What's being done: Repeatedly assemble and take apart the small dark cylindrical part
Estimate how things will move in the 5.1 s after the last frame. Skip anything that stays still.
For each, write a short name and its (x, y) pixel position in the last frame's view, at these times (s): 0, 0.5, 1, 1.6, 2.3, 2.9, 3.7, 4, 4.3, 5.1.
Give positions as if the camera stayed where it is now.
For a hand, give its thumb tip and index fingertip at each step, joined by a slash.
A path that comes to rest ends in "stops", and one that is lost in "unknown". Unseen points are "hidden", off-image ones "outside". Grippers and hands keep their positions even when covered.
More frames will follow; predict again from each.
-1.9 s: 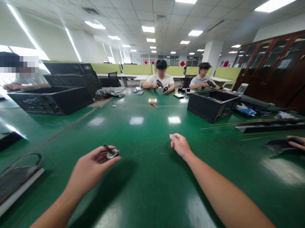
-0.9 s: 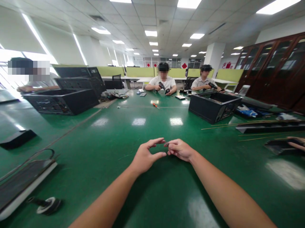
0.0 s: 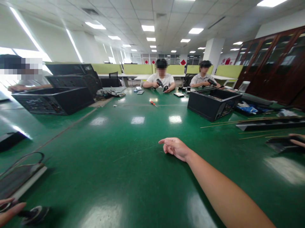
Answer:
small dark cylindrical part with shaft: (34, 215) (75, 173) (93, 153) (155, 143) stops
right hand: (163, 142)/(159, 144) (163, 143)/(159, 144) (163, 143)/(160, 142) (163, 148)/(161, 139) (161, 146)/(160, 144) stops

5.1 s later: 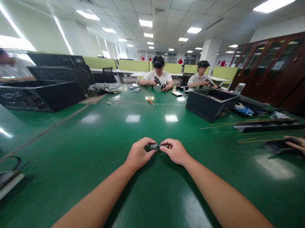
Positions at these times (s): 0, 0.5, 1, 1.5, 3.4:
small dark cylindrical part with shaft: (153, 146) (153, 146) (152, 145) (150, 143) outside
small black coil spring: (163, 146) (164, 146) (165, 144) (166, 143) (166, 138)
right hand: (161, 147)/(160, 147) (161, 148)/(160, 147) (162, 146)/(161, 146) (163, 144)/(163, 145) (163, 140)/(163, 138)

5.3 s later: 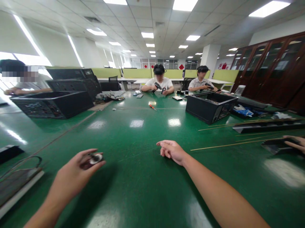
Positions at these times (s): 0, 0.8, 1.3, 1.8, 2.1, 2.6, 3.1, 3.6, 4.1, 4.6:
small dark cylindrical part with shaft: (96, 158) (150, 147) (150, 148) (150, 148) (150, 148) (150, 147) (150, 148) (148, 147) (148, 147) (146, 146)
left hand: (115, 156)/(109, 148) (152, 149)/(153, 145) (152, 150)/(153, 146) (152, 150)/(152, 147) (153, 149)/(153, 147) (152, 149)/(153, 147) (152, 149)/(153, 147) (151, 149)/(151, 146) (150, 149)/(150, 145) (148, 148)/(148, 144)
right hand: (160, 144)/(157, 145) (158, 153)/(157, 144) (156, 150)/(156, 148) (156, 150)/(155, 149) (157, 149)/(156, 149) (157, 149)/(156, 148) (158, 149)/(157, 149) (158, 148)/(157, 148) stops

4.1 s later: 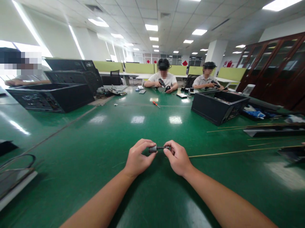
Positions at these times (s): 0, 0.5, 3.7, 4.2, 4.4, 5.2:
small black coil spring: (167, 148) (169, 147) hidden hidden hidden (161, 151)
right hand: (165, 150)/(164, 149) (166, 149)/(165, 148) (176, 133)/(165, 143) (175, 133)/(164, 143) (175, 133)/(164, 143) (172, 152)/(167, 144)

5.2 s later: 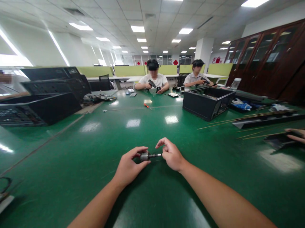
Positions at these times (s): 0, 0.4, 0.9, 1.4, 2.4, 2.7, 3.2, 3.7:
small black coil spring: (152, 156) (154, 156) (156, 156) (157, 156) (156, 157) (157, 156) (158, 155) (160, 154)
left hand: (149, 160)/(148, 150) (149, 159)/(149, 154) (152, 161)/(151, 157) (153, 161)/(152, 156) (151, 161)/(150, 155) (150, 160)/(150, 155) stops
right hand: (164, 155)/(158, 147) (157, 161)/(152, 152) (156, 159)/(154, 158) (156, 159)/(155, 161) (156, 157)/(156, 159) (157, 157)/(156, 158) (157, 157)/(157, 157) (158, 155)/(158, 157)

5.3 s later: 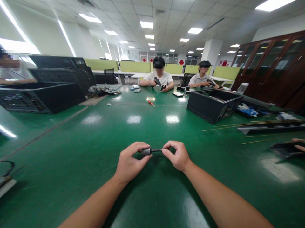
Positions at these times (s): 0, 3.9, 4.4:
small black coil spring: (165, 149) hidden (155, 152)
right hand: (163, 150)/(163, 152) (157, 157)/(153, 148) (157, 162)/(157, 141)

